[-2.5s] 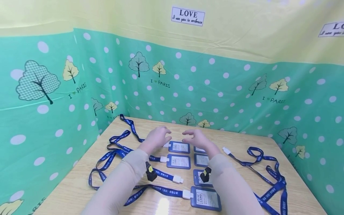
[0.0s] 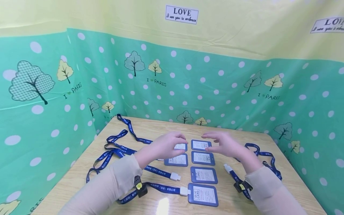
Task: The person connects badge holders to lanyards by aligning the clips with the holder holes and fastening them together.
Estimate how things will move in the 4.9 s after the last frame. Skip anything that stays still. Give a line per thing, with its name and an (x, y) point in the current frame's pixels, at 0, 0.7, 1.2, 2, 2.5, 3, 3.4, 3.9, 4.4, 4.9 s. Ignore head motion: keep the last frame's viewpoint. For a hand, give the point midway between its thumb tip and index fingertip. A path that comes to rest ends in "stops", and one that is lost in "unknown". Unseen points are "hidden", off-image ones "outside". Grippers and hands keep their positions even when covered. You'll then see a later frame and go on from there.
left hand: (185, 149) (184, 164) (182, 171) (177, 178) (174, 180) (174, 180) stops
right hand: (201, 144) (202, 156) (203, 164) (199, 171) (193, 174) (189, 175) (189, 172) (191, 169) (194, 164) (202, 162)

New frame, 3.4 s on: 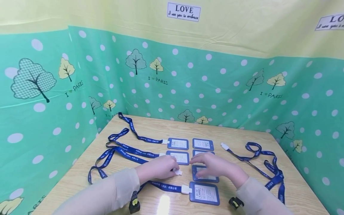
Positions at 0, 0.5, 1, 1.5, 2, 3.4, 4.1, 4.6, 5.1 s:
right hand: (191, 171) (192, 168) (196, 163) (204, 161) (209, 165) (209, 178) (206, 178) stops

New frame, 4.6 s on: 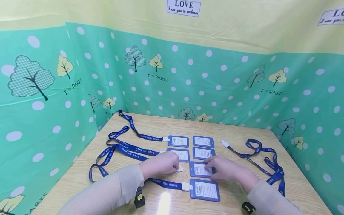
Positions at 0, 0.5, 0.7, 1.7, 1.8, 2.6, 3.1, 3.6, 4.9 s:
left hand: (176, 173) (177, 173) (176, 174) (178, 173) (178, 173) (180, 173) (181, 173) (182, 173) (183, 176)

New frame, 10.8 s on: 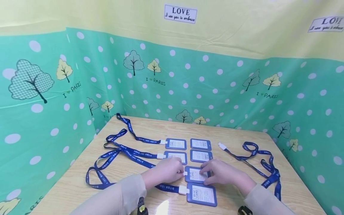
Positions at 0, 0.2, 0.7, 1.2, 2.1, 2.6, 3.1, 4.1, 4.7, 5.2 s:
blue lanyard with white clip: (267, 183) (267, 183) (267, 183) (267, 183) (267, 183) (267, 183) (267, 183) (267, 183) (267, 183) (249, 191)
left hand: (182, 177) (183, 172) (184, 154) (185, 141) (192, 132) (195, 131) (196, 132) (201, 139) (202, 144) (202, 151)
right hand: (199, 180) (199, 175) (202, 161) (208, 146) (217, 133) (220, 134) (223, 137) (227, 147) (226, 157) (226, 165)

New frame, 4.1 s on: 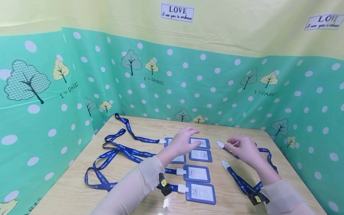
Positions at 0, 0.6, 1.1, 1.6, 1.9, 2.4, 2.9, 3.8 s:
blue lanyard with white clip: (247, 188) (247, 188) (247, 189) (248, 188) (249, 188) (250, 187) (252, 182) (267, 168)
left hand: (199, 138) (200, 143) (201, 150) (202, 155) (203, 158) (204, 159) (205, 158) (201, 154)
right hand: (225, 145) (224, 155) (225, 163) (225, 169) (227, 169) (227, 169) (230, 166) (228, 162)

